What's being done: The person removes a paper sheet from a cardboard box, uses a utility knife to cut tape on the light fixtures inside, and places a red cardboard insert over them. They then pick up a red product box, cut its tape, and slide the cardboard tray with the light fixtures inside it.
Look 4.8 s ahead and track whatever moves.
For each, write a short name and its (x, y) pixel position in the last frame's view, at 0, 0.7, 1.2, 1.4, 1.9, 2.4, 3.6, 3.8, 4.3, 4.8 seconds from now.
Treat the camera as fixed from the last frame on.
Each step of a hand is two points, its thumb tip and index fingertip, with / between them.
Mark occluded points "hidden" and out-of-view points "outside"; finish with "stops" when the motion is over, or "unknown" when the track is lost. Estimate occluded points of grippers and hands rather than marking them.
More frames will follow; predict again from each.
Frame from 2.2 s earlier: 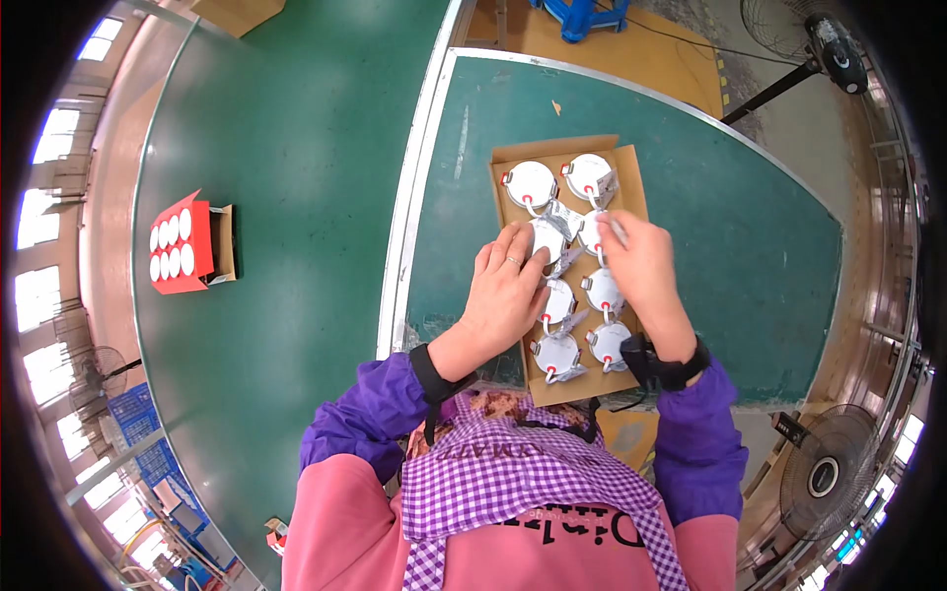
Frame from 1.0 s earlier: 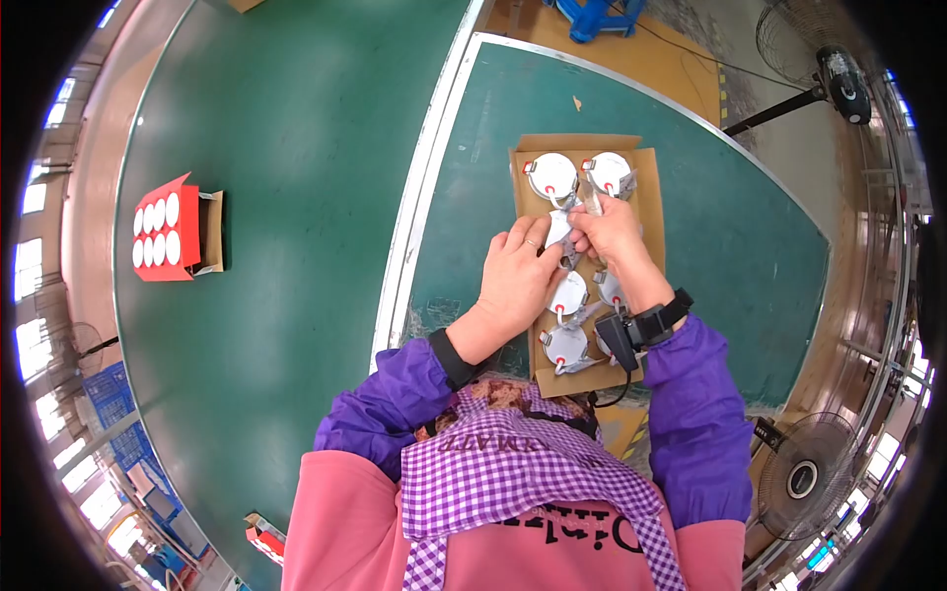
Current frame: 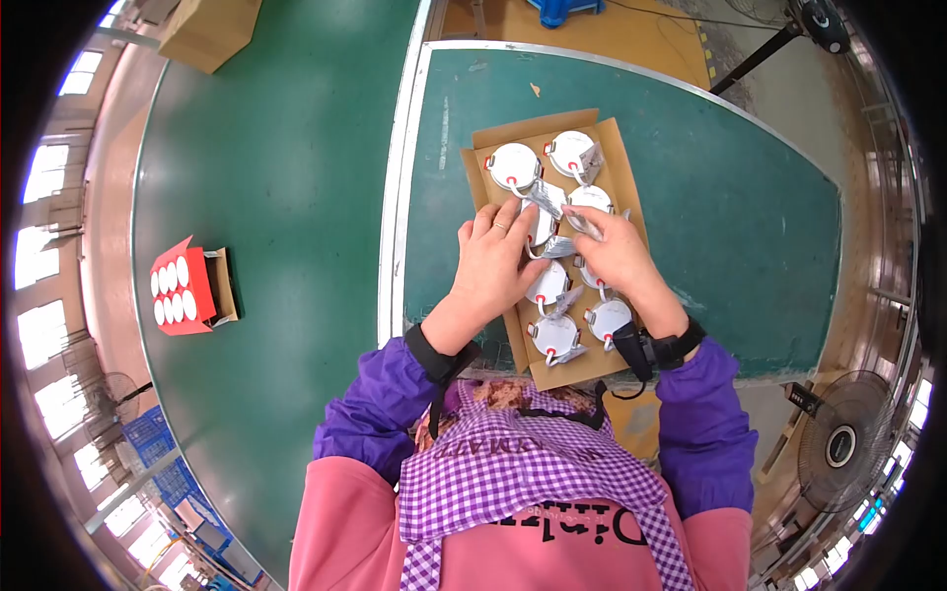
small metal utility knife: (583, 225) (571, 214) (571, 202) (581, 204) (560, 210) (559, 209) (598, 206) (605, 206) (650, 245) (661, 233)
left hand: (540, 263)/(531, 214) (542, 258)/(542, 201) (542, 257)/(547, 197) (544, 258)/(547, 197) (546, 256)/(548, 192) (542, 254)/(545, 187) (546, 250)/(550, 188) (544, 243)/(549, 182) (571, 255)/(581, 218) (581, 279)/(591, 239)
right hand: (579, 246)/(567, 220) (572, 230)/(554, 206) (579, 217)/(563, 206) (580, 226)/(566, 220) (572, 217)/(571, 215) (577, 213)/(575, 212) (566, 222)/(571, 215) (593, 199)/(596, 192) (642, 241)/(637, 234) (647, 234)/(649, 231)

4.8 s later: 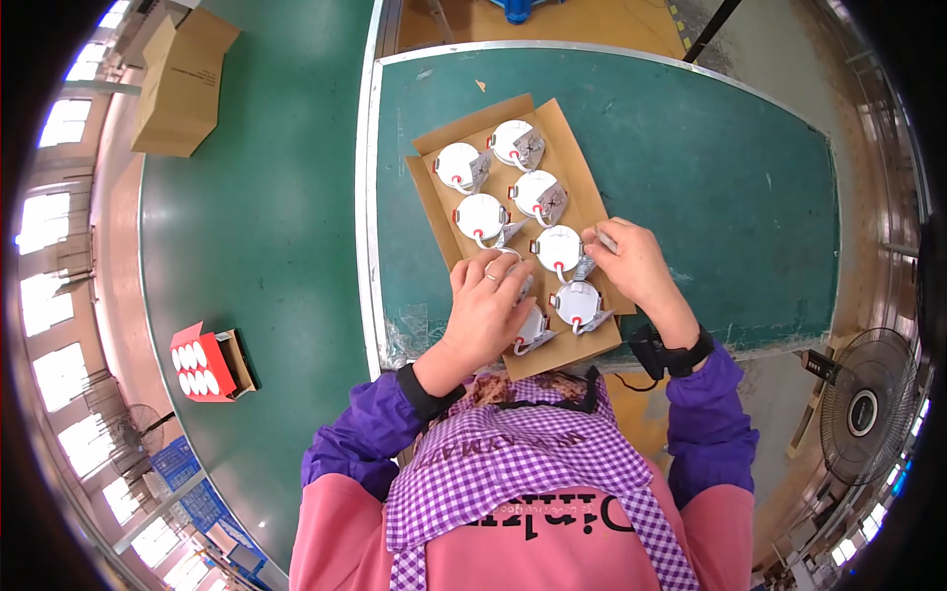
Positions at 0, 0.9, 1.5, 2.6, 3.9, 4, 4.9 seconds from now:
small metal utility knife: (605, 241) (572, 217) (522, 235) (614, 220) (554, 288) (556, 287) (593, 280)
left hand: (526, 302)/(529, 265) (497, 309)/(496, 277) (497, 303)/(488, 268) (494, 296)/(490, 262) (508, 330)/(496, 289) (507, 330)/(497, 289) (511, 322)/(518, 268)
right hand: (589, 246)/(593, 239) (558, 226)/(569, 224) (506, 248)/(516, 251) (589, 220)/(589, 224) (537, 293)/(541, 287) (541, 291)/(543, 282) (580, 270)/(584, 256)

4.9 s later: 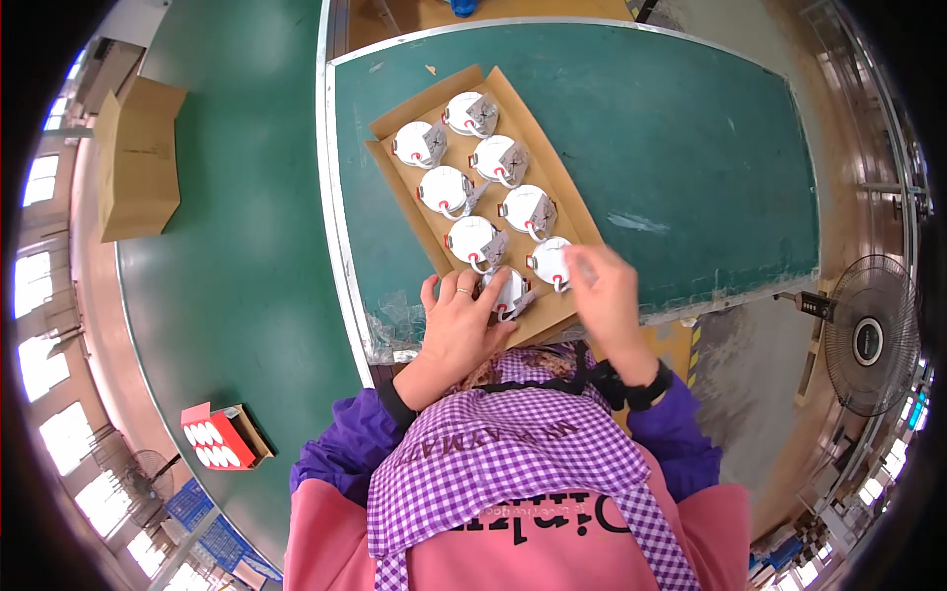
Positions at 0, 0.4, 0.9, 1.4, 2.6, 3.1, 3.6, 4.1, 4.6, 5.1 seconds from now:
small metal utility knife: (584, 270) (602, 247) (604, 235) (591, 236) (584, 227) (590, 224) (585, 238) (566, 192) (546, 147) (548, 132)
left hand: (508, 328)/(503, 272) (530, 310)/(521, 259) (562, 288)/(551, 232) (563, 284)/(553, 230) (563, 274)/(556, 221) (561, 272)/(562, 217) (562, 267)/(560, 215) (558, 268)/(554, 216) (516, 213)/(497, 168) (509, 201)/(499, 163)
right hand: (570, 262)/(571, 247) (598, 251)/(595, 236) (589, 236)/(584, 224) (589, 241)/(589, 235) (588, 229)/(589, 219) (586, 230)/(585, 220) (589, 239)/(583, 219) (588, 238)/(579, 219) (524, 155)/(534, 151) (520, 157)/(523, 159)

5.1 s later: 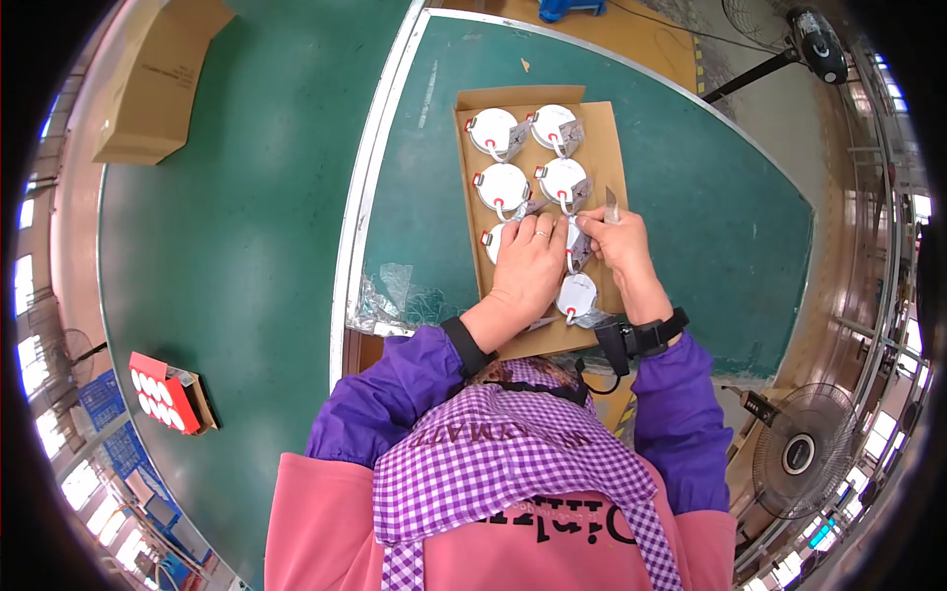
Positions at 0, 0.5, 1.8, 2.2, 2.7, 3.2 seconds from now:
cardboard tray of white light fixtures: (537, 214) (537, 214) (537, 214) (537, 214) (527, 193) (494, 169)
small metal utility knife: (611, 207) (608, 204) (638, 266) (627, 261) (631, 259) (549, 229)
left hand: (555, 257)/(563, 220) (556, 254)/(567, 218) (473, 257)/(456, 217) (606, 227)/(583, 228) (606, 203)/(585, 207) (537, 165)/(521, 191)
right hand: (577, 218)/(579, 221) (575, 217)/(576, 218) (619, 259)/(609, 268) (609, 257)/(600, 266) (609, 260)/(603, 264) (532, 226)/(512, 232)

